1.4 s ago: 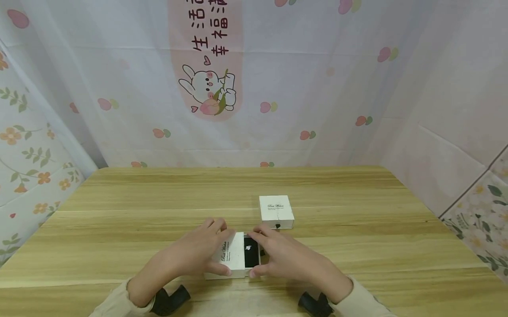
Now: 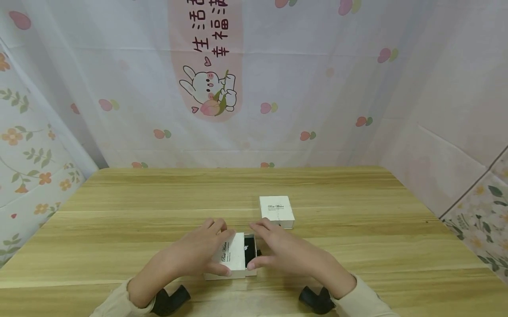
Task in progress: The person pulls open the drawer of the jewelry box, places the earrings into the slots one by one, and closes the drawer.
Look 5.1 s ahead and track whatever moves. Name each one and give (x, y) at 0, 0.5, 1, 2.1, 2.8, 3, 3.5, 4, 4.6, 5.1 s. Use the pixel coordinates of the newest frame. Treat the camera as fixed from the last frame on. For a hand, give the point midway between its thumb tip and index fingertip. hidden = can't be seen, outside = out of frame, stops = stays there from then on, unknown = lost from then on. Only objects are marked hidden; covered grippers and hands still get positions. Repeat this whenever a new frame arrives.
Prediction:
right hand: (250, 245) (261, 250) (262, 256) (258, 256) (255, 255) (253, 255) (249, 255) (252, 255) (245, 244) (245, 248)

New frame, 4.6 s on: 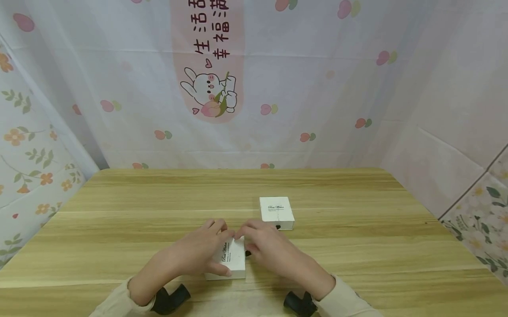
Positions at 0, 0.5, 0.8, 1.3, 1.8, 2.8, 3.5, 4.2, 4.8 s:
white drawer-style jewelry box: (227, 255) (227, 255) (227, 255) (228, 250) (230, 245) (234, 235) (238, 222) (241, 215) (242, 213)
left hand: (236, 257) (236, 256) (236, 255) (237, 249) (238, 251) (238, 241) (240, 226) (244, 219) unknown
right hand: (245, 244) (245, 248) (248, 249) (251, 252) (252, 254) (255, 252) (254, 238) (258, 230) (258, 228)

